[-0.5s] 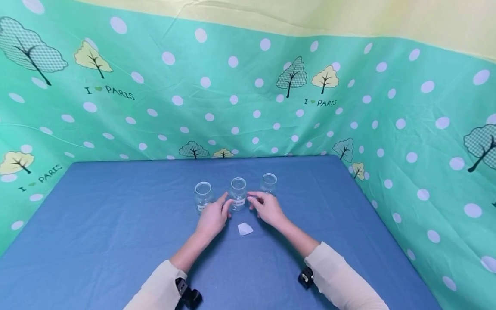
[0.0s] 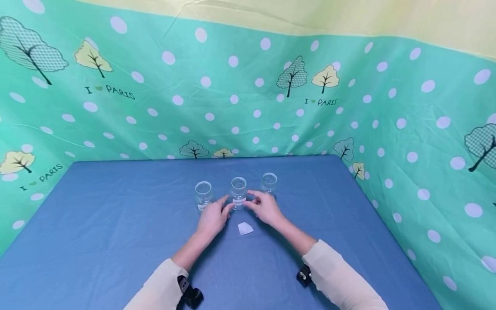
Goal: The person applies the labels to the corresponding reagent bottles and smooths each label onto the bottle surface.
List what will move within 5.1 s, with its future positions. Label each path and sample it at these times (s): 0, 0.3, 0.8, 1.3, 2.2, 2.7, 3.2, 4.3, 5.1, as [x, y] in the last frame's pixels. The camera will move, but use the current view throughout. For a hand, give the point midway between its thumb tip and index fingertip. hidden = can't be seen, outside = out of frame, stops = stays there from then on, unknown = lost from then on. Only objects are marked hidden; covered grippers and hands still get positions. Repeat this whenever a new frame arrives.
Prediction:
white adhesive label with writing: hidden hidden [272, 219] [272, 219] [273, 217] [273, 215] [271, 212] [266, 211] [263, 211]
left hand: [227, 200] [227, 200] [230, 212] [251, 218] [265, 221] [264, 221] [262, 219] [263, 214] [262, 213]
right hand: [241, 198] [243, 197] [251, 203] [268, 210] [274, 219] [274, 218] [272, 216] [265, 213] [262, 212]

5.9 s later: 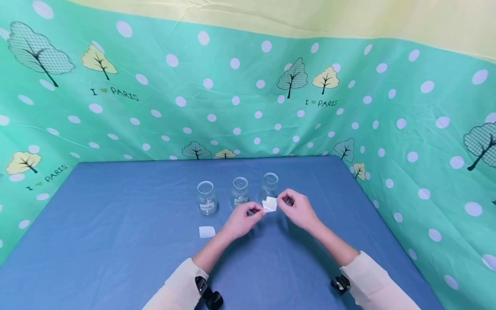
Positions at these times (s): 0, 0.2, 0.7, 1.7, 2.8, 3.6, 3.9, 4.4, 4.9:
white adhesive label with writing: [272, 201] [276, 199] [286, 194] [281, 196] [276, 201] stops
white label backing paper: [268, 208] [269, 206] [275, 211] [276, 219] stops
left hand: [262, 215] [263, 215] [271, 218] [269, 226] [265, 223] [268, 207] stops
right hand: [276, 202] [281, 198] [292, 193] [287, 195] [280, 200] [275, 203] [270, 208] [268, 213] [276, 201]

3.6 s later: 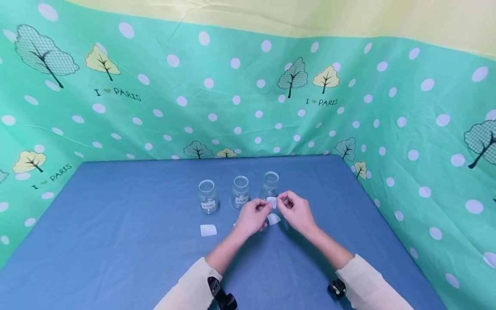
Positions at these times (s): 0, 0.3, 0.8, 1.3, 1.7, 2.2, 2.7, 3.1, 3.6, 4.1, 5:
right hand: [275, 201] [270, 206] [268, 212] [276, 200] [277, 202] [277, 201] [276, 198] [276, 197] [275, 196] stops

